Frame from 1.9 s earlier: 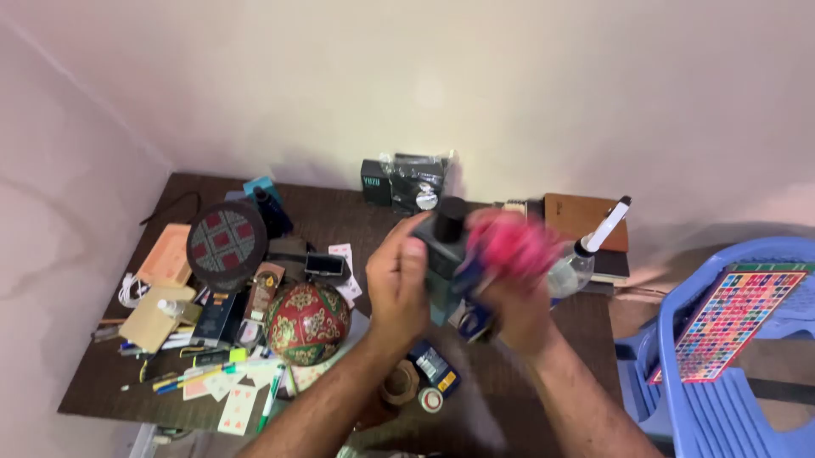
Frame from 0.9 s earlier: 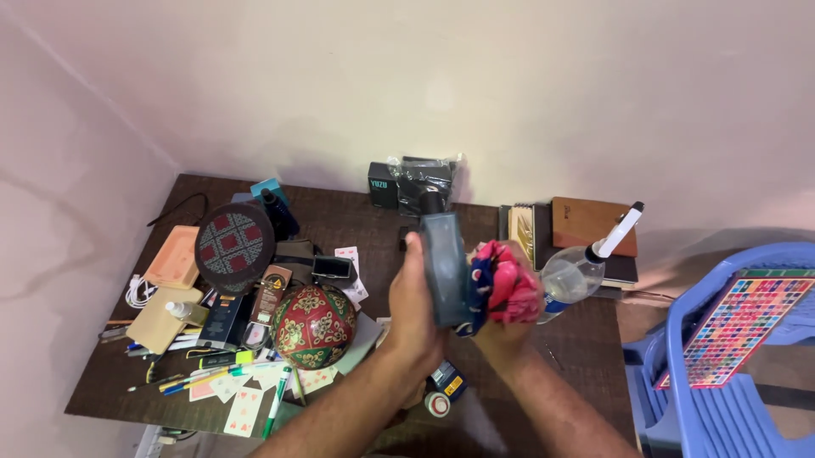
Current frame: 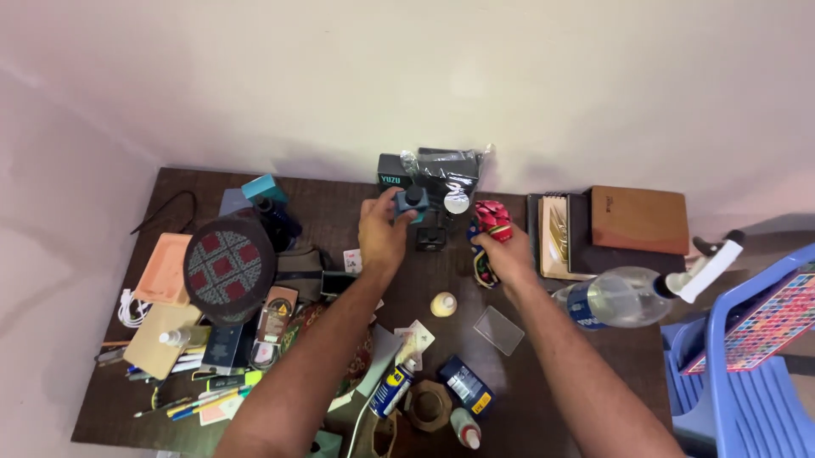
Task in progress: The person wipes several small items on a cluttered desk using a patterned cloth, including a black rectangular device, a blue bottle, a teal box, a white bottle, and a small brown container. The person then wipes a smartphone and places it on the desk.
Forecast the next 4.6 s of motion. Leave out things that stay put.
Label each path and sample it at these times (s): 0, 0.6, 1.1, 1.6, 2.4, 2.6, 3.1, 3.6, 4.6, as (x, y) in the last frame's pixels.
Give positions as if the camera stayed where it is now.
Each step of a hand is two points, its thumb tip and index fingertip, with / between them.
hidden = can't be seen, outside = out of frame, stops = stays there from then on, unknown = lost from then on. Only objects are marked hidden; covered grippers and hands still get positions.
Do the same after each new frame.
colorful patterned cloth: (489, 235) (476, 221) (473, 222) (472, 222) (462, 246) (452, 244) (455, 243) (434, 238) (382, 232)
gray-teal perfume bottle: (411, 205) (423, 202) (425, 196) (423, 196) (417, 191) stops
small black square bottle: (430, 238) (430, 238) (430, 238) (430, 238) (426, 223) (420, 217) (421, 214) (412, 214) (412, 214)
left hand: (416, 215)/(402, 193) (421, 220)/(411, 202) (423, 215)/(411, 204) (423, 213)/(409, 208) (422, 247)/(414, 229) (417, 239)/(407, 224) (423, 233)/(408, 217) (287, 208)/(273, 183) (268, 239)/(259, 234)
right hand: (469, 241)/(481, 232) (462, 222)/(469, 223) (458, 222)/(463, 221) (457, 220)/(465, 220) (448, 246)/(456, 243) (438, 246)/(444, 241) (442, 245)/(447, 241) (422, 252)/(426, 248) (366, 245)/(378, 220)

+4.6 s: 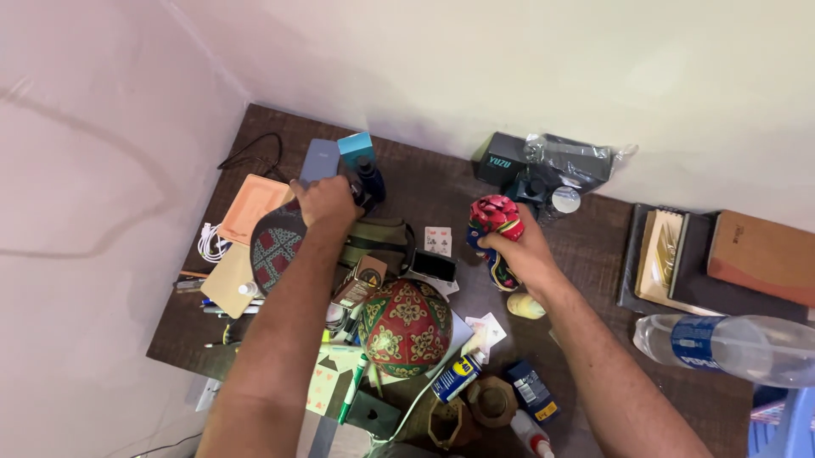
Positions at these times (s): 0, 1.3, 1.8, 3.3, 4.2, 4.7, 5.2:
colorful patterned cloth: (495, 232) (810, 334) (804, 354) outside outside outside outside
large black rectangular perfume bottle: (354, 195) (636, 352) (645, 381) (718, 419) outside (723, 437) outside
left hand: (349, 205)/(338, 196) (607, 323)/(619, 279) (618, 304)/(671, 318) outside/(731, 336) (759, 432)/(759, 364) (734, 422)/(723, 407) outside/(799, 416)
right hand: (476, 243)/(491, 215) (811, 341)/(805, 292) outside/(748, 300) outside outside outside outside

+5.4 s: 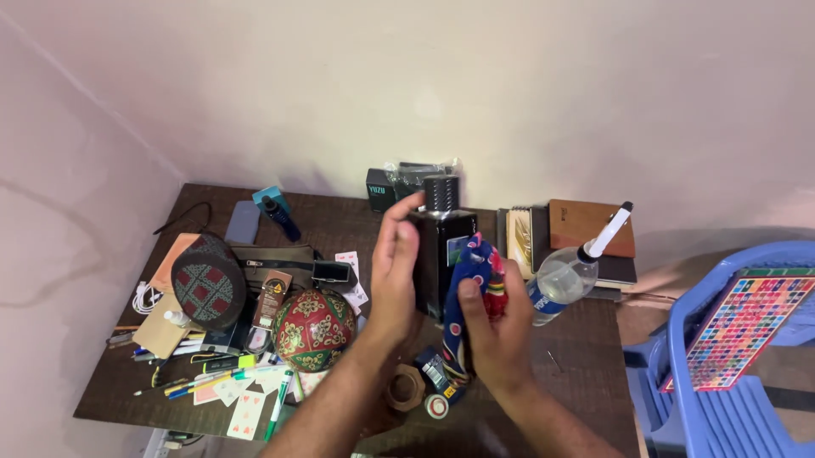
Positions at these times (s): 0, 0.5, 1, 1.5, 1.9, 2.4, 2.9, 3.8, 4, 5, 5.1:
colorful patterned cloth: (474, 290) (492, 240) (496, 264) (504, 273) (480, 264) (464, 255) (498, 269) (502, 241) (449, 287) (474, 265) (480, 276)
large black rectangular perfume bottle: (444, 252) (455, 269) (449, 278) (454, 297) (445, 289) (469, 302) (459, 255) (432, 245) (414, 246) (362, 232) (349, 224)
left hand: (415, 226)/(432, 197) (442, 274)/(452, 233) (487, 295)/(478, 251) (497, 346)/(469, 273) (433, 307)/(443, 253) (456, 339)/(446, 283) (472, 272)/(433, 245) (403, 207)/(425, 211) (394, 222)/(430, 231) (382, 250)/(347, 216) (365, 237)/(334, 210)
right hand: (458, 279)/(468, 291) (496, 209)/(485, 238) (485, 236)/(489, 251) (482, 250)/(489, 278) (477, 247)/(459, 240) (445, 254)/(443, 242) (494, 236)/(487, 255) (487, 210)/(484, 225) (427, 292)/(452, 265) (457, 269)/(472, 214) (466, 261)/(461, 236)

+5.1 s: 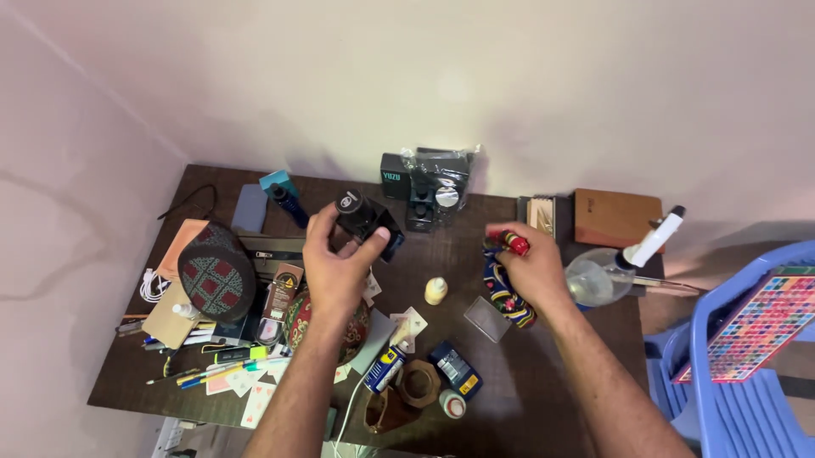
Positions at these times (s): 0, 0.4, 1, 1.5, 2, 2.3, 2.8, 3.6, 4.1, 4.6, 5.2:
colorful patterned cloth: (506, 274) (472, 261) (453, 254) (452, 250) (450, 246) (446, 249) (460, 258) (432, 239) (469, 261) (482, 354) (522, 353)
large black rectangular perfume bottle: (369, 225) (380, 195) (404, 195) (414, 200) (415, 200) (412, 203) (409, 194) stops
dark blue spray bottle: (292, 207) (292, 207) (292, 207) (292, 207) (292, 207) (292, 207) (309, 209) (348, 213) (449, 313) (458, 327) (489, 325)
left hand: (386, 236)/(351, 205) (397, 208)/(370, 189) (420, 204)/(392, 193) (425, 205)/(402, 197) (416, 213)/(400, 195) (415, 216)/(401, 203) (339, 189)/(333, 175) (332, 214)/(311, 196) (432, 280)/(447, 261) (437, 304)/(454, 315) (472, 315)/(481, 307)
right hand: (491, 258)/(486, 230) (457, 239)/(463, 234) (435, 234)/(442, 234) (443, 226)/(460, 224) (441, 224)/(466, 217) (434, 227)/(463, 220) (455, 237)/(478, 234) (432, 224)/(446, 208) (458, 228)/(453, 240) (470, 342)/(479, 305) (496, 355)/(533, 323)

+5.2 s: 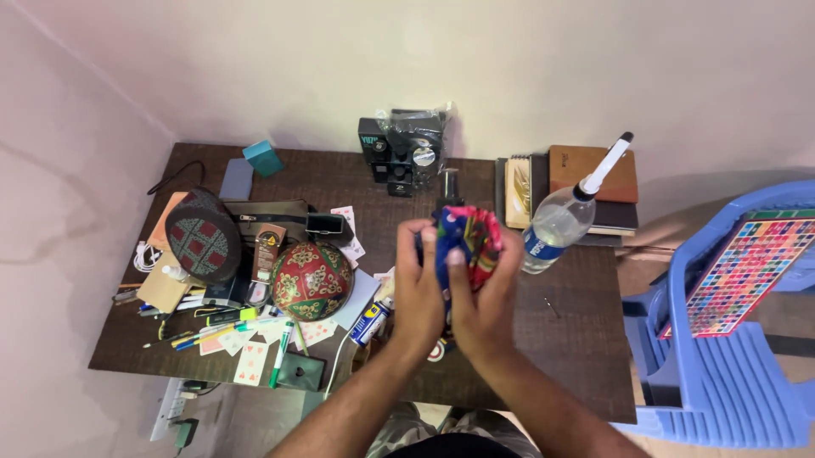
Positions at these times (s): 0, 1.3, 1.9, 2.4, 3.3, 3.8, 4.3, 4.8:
colorful patterned cloth: (467, 252) (481, 238) (454, 315) (440, 227) (427, 202) (432, 202) stops
dark blue spray bottle: (444, 242) (460, 277) (384, 221) (345, 151) (365, 162) (355, 157) (361, 144) (358, 143)
left hand: (426, 229)/(437, 226) (428, 239)/(464, 260) (368, 198)/(378, 204) (357, 163)/(342, 141) (367, 174)/(366, 156) (360, 168)/(350, 152) (365, 154)/(348, 141) (302, 156)/(302, 148)
right hand: (443, 253)/(478, 227) (471, 208)/(474, 248) (452, 264)/(439, 276) (441, 189)/(436, 206) (429, 172)/(429, 187) (433, 175)/(435, 189) stops

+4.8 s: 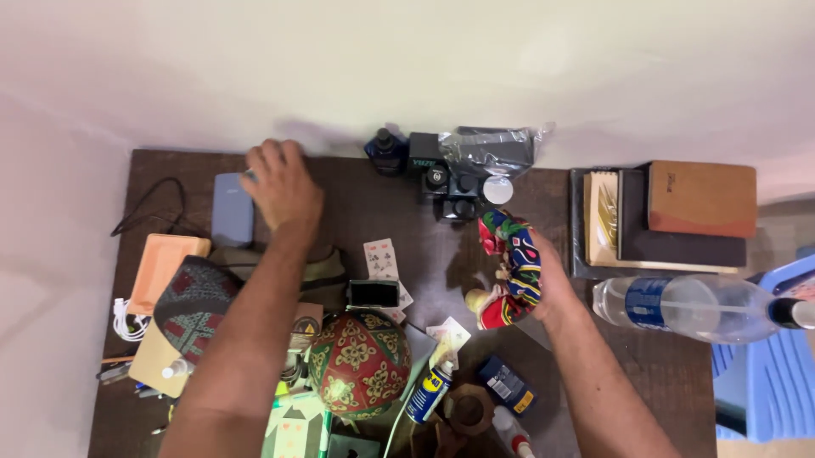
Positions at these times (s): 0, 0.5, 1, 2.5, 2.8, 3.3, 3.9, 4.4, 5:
colorful patterned cloth: (509, 265) (502, 262) (496, 374) (615, 375) (619, 367) (625, 363) (505, 338) (411, 268) (413, 253)
teal box: (255, 173) (299, 197) (463, 404) outside outside outside (467, 357) (377, 189) (388, 174)
left hand: (291, 168)/(290, 156) (308, 208)/(291, 179) (449, 382)/(452, 354) (641, 453)/(589, 403) (570, 438)/(586, 448) outside/(588, 405) (464, 339)/(449, 299) (369, 200)/(368, 172) (380, 187)/(370, 166)
right hand: (510, 224)/(507, 240) (505, 225)/(504, 227) (501, 359)/(493, 354) (610, 350)/(589, 345) (570, 366)/(575, 321) (596, 373)/(599, 335) (483, 336)/(494, 320) (397, 266)/(405, 238) (396, 245)/(405, 225)

